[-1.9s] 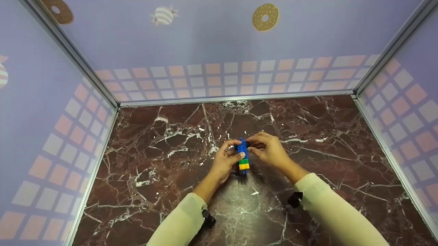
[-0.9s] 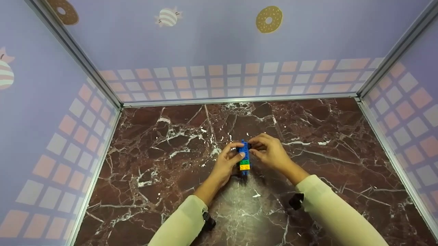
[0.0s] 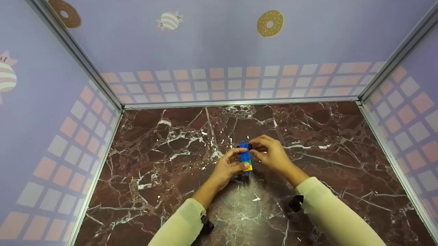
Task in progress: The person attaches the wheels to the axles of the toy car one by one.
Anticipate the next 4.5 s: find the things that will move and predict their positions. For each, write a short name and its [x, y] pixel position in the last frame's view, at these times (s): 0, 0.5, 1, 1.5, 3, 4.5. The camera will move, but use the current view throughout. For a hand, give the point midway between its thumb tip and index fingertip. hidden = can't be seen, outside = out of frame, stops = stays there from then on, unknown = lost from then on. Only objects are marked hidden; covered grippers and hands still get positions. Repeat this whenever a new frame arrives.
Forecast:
right hand: [247, 145] [251, 146] [260, 146] [259, 148] [262, 151] [255, 151]

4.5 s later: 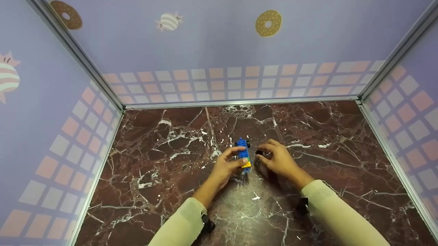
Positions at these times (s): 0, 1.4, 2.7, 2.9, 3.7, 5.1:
small black toy wheel: [259, 153] [252, 156] stops
right hand: [255, 150] [248, 154] stops

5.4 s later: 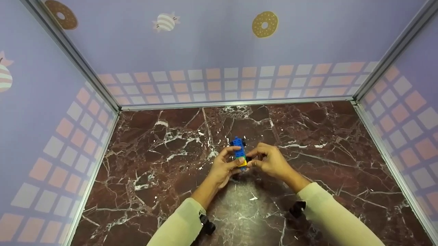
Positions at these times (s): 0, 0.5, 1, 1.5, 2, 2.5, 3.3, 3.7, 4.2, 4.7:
blue, green and yellow brick toy car: [240, 153] [240, 153] [240, 153] [241, 152] [242, 154] [242, 157] [243, 162] stops
small black toy wheel: [248, 159] [249, 159] [248, 159] [249, 159] [249, 162] [249, 165] [250, 169] stops
left hand: [240, 151] [239, 151] [240, 150] [241, 151] [240, 147] [241, 149] [243, 158] [244, 159] stops

